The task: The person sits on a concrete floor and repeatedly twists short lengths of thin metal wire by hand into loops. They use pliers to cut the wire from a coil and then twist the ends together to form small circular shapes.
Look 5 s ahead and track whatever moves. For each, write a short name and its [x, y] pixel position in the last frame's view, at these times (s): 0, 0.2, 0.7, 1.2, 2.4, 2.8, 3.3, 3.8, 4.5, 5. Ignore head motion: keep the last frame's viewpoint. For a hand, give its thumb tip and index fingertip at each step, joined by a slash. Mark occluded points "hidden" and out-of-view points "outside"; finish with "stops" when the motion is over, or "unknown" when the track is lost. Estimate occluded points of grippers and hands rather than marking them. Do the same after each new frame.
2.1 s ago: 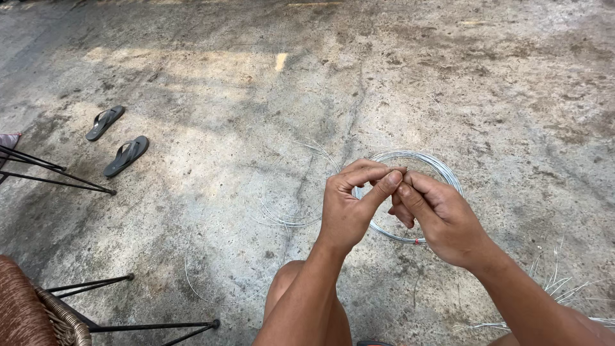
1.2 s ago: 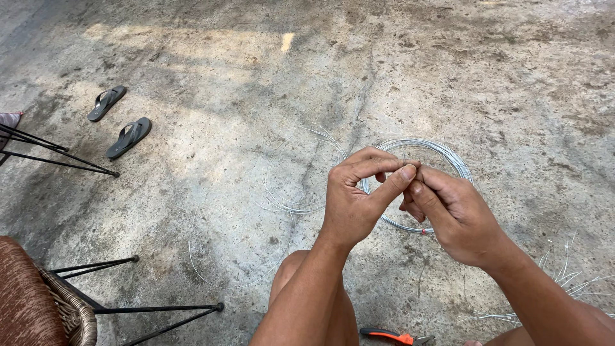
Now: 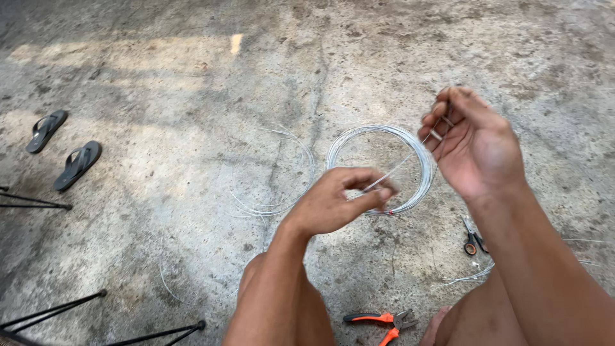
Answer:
thin twisted wire strands: [428, 137] [499, 130] [516, 107] [539, 103] [523, 109] [511, 110] [510, 116] [537, 125] [357, 121] [365, 127]
left hand: [392, 195]/[395, 195] [368, 191]/[354, 206] [358, 223]/[349, 230] [361, 239]/[362, 228] [328, 200]/[331, 230] [319, 203]/[327, 236] [319, 199]/[323, 228] [334, 214]/[342, 226] [354, 108]/[347, 123] [364, 95]/[355, 120]
right hand: [455, 93]/[450, 102] [526, 80]/[517, 82] [552, 75]/[550, 72] [577, 68]/[574, 69] [558, 87]/[555, 82] [556, 83]/[552, 76] [574, 81]/[572, 75] [611, 82]/[609, 74] [478, 110]/[507, 68] [377, 161]/[380, 149]

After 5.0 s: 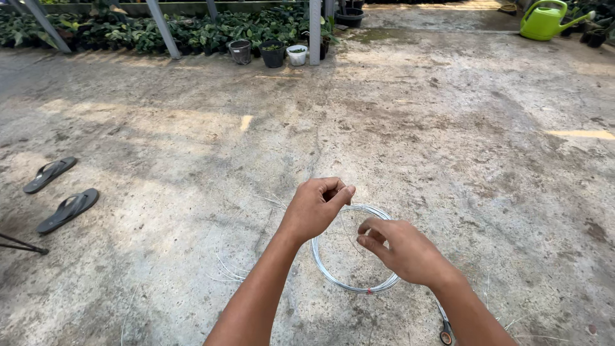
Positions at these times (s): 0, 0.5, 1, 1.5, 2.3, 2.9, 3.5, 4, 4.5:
thin twisted wire strands: [352, 213] [366, 207] [413, 202] [412, 223] [411, 205] [403, 211] [397, 211] [384, 218] [384, 226]
left hand: [353, 189]/[345, 207] [357, 174]/[360, 194] [401, 239]/[401, 255] [394, 250]/[386, 265] [386, 223]/[387, 229] [392, 222]/[392, 227] [388, 219]/[389, 225] [384, 217]/[383, 202] [380, 228]/[384, 221]
right hand: [360, 243]/[362, 233] [365, 219]/[368, 233] [401, 185]/[394, 201] [429, 203]/[414, 202] [414, 206]/[410, 204] [406, 208]/[402, 207] [403, 211]/[397, 209] [386, 222]/[382, 224] [383, 233]/[377, 232]

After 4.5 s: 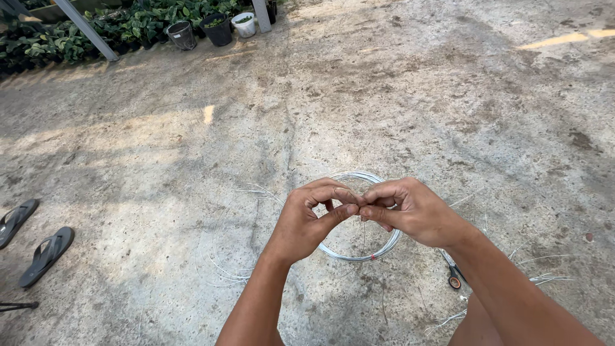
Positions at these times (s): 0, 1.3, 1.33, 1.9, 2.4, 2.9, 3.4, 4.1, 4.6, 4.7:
thin twisted wire strands: [361, 208] [357, 203] [357, 203] [361, 202] [362, 201] [359, 204] [358, 208] [352, 210] [355, 219] [355, 216]
left hand: [357, 212]/[360, 203] [344, 198]/[346, 200] [344, 198]/[346, 199] [363, 214]/[360, 210] [363, 216]/[363, 215] [360, 218]/[360, 219] [355, 224]/[354, 227] [348, 211]/[352, 203] [349, 222]/[351, 216] [346, 215]/[349, 210]
right hand: [362, 215]/[356, 214] [361, 209]/[355, 204] [361, 210]/[355, 204] [362, 204]/[357, 200] [364, 198]/[361, 195] [365, 201]/[359, 198] [365, 207]/[360, 204] [356, 219]/[351, 219] [363, 221]/[358, 233] [364, 218]/[357, 229]

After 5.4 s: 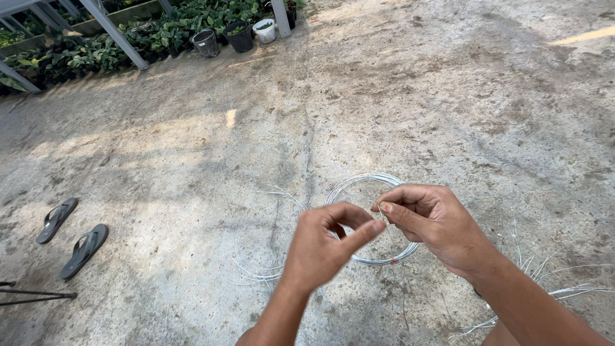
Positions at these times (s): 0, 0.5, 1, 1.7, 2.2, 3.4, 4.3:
thin twisted wire strands: [381, 210] [386, 209] [374, 207] [374, 208] [369, 219] [365, 201] [369, 210]
left hand: [378, 226]/[373, 229] [399, 243]/[402, 251] [364, 212]/[363, 203] [352, 209]/[358, 202] [337, 209]/[356, 236] [357, 206]/[362, 197] [346, 218]/[349, 207]
right hand: [386, 213]/[377, 215] [388, 200]/[380, 199] [382, 211]/[373, 209] [383, 215]/[375, 210] [374, 220]/[369, 215] [373, 207]/[367, 198] [379, 216]/[370, 207]

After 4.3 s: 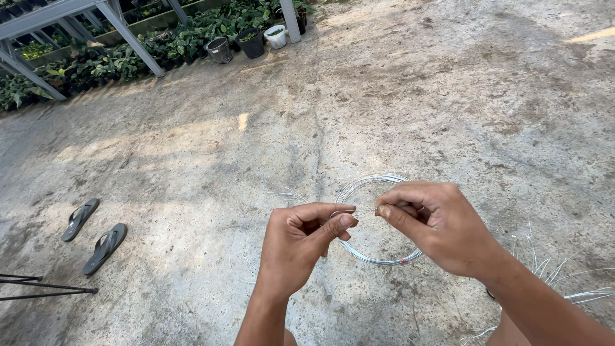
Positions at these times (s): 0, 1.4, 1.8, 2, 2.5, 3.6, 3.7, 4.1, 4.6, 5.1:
thin twisted wire strands: [375, 210] [371, 203] [376, 203] [381, 208] [379, 210] [375, 214] [375, 213] [375, 215] [371, 224] [370, 224]
left hand: [351, 218]/[354, 208] [337, 202]/[353, 207] [345, 212]/[356, 201] [349, 218]/[358, 205] [347, 217]/[351, 208] [352, 219]/[351, 207] [355, 221]/[355, 210] [355, 220]/[355, 213] [333, 230]/[339, 225] [326, 213]/[353, 217]
right hand: [384, 217]/[376, 208] [379, 208]/[376, 201] [387, 209]/[382, 199] [391, 213]/[382, 212] [388, 217]/[382, 212] [386, 217]/[377, 221] [385, 217]/[376, 221] [382, 222]/[376, 225] [375, 234]/[374, 231] [374, 231]/[371, 230]

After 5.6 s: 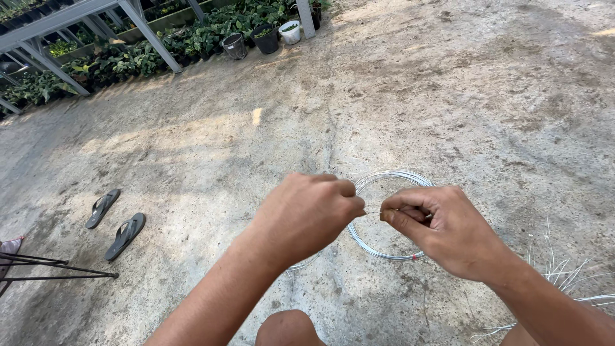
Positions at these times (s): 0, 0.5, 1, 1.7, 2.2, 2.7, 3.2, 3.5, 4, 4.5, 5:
thin twisted wire strands: [379, 212] [380, 206] [374, 203] [378, 192] [373, 202] [368, 202] [373, 203] [372, 203] [369, 200] [377, 181] [411, 116]
left hand: [355, 209]/[358, 208] [343, 196]/[358, 207] [323, 193]/[321, 212] [341, 187]/[364, 194] [332, 202]/[345, 204] [324, 202]/[350, 206] [317, 204]/[342, 215] [323, 203]/[338, 212] [349, 204]/[352, 194] [392, 219]/[399, 223] [347, 204]/[363, 215]
right hand: [387, 219]/[378, 211] [386, 213]/[380, 207] [377, 208]/[372, 206] [383, 198]/[377, 194] [377, 204]/[374, 207] [375, 208]/[367, 207] [376, 209]/[374, 209] [375, 208]/[373, 207] [375, 203]/[371, 197] [379, 166]/[373, 167] [414, 109]/[399, 113]

